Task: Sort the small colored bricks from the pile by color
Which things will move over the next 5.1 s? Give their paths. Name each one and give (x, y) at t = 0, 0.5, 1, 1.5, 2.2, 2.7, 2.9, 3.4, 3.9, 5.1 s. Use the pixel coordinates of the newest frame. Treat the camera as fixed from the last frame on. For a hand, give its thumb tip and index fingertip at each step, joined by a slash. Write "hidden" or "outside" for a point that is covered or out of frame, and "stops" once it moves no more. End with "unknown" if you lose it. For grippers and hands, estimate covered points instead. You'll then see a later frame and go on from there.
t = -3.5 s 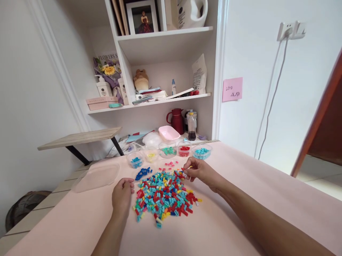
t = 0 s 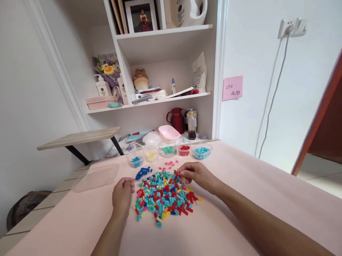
right hand: (180, 173)/(179, 176) (186, 171)/(186, 173) (187, 166)/(190, 164) (188, 165)/(185, 165) (186, 171)/(183, 167) (185, 169)/(183, 167) (185, 170)/(182, 167) (181, 175)/(181, 168) (180, 175)/(179, 173) (180, 172)/(179, 176)

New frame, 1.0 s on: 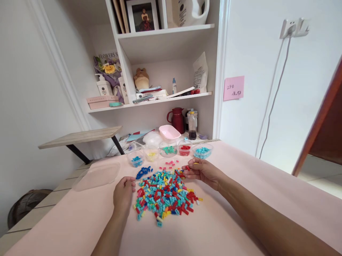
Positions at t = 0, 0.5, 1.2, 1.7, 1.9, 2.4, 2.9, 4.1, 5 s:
right hand: (188, 165)/(191, 164) (189, 165)/(185, 165) (186, 170)/(184, 167) (186, 169)/(184, 166) (186, 170)/(183, 167) (182, 174)/(181, 168) (181, 174)/(180, 172) (181, 172)/(180, 176) (181, 171)/(179, 175)

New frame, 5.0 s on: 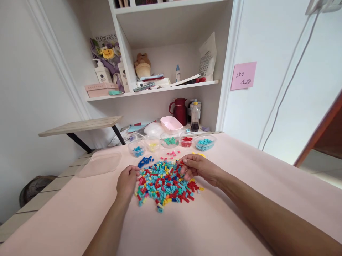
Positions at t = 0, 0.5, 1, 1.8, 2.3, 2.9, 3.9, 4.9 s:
right hand: (182, 160)/(180, 164) (181, 160)/(181, 166) (179, 167)/(183, 172) (179, 169)/(179, 175) (182, 165)/(181, 167) (182, 162)/(185, 167) (181, 171)/(184, 175) (181, 168)/(183, 175)

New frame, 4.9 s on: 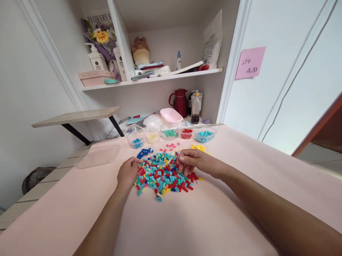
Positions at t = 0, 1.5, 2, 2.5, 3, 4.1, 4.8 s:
right hand: (180, 159)/(182, 166) (189, 169)/(186, 170) (188, 168)/(187, 170) (189, 167)/(187, 169) (189, 166)/(187, 168) (188, 169)/(187, 170) (187, 170)/(185, 171)

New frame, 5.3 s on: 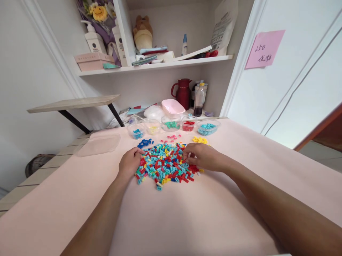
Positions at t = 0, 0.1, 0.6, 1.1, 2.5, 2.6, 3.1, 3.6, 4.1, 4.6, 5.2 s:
small red brick: hidden hidden hidden hidden (182, 142) (185, 137) (229, 108) (205, 105) hidden hidden hidden
left hand: (138, 156)/(144, 155) (138, 156)/(144, 155) (138, 156)/(144, 154) (131, 154)/(136, 152) (129, 153)/(131, 154) (129, 153)/(131, 154) (130, 153)/(132, 154) (130, 154)/(134, 155) (129, 156)/(134, 155) (130, 157)/(134, 156) (122, 154)/(127, 150)
right hand: (189, 160)/(186, 161) (189, 160)/(186, 161) (187, 156)/(185, 157) (183, 151)/(184, 153) (186, 143)/(185, 143) (189, 139)/(187, 139) (226, 111)/(228, 112) (205, 107)/(206, 109) (214, 115)/(211, 114) (253, 180)/(243, 162) (236, 163)/(230, 150)

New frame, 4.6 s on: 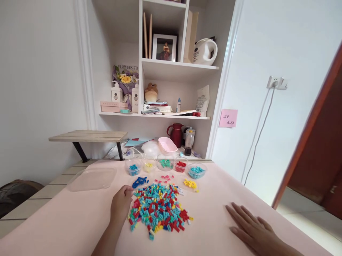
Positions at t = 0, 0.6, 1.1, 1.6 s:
left hand: (130, 192)/(133, 191) (125, 189)/(128, 185) (129, 192)/(135, 188) outside/(147, 251)
right hand: (235, 229)/(227, 208) (221, 208)/(216, 194) (221, 208)/(216, 194) unknown

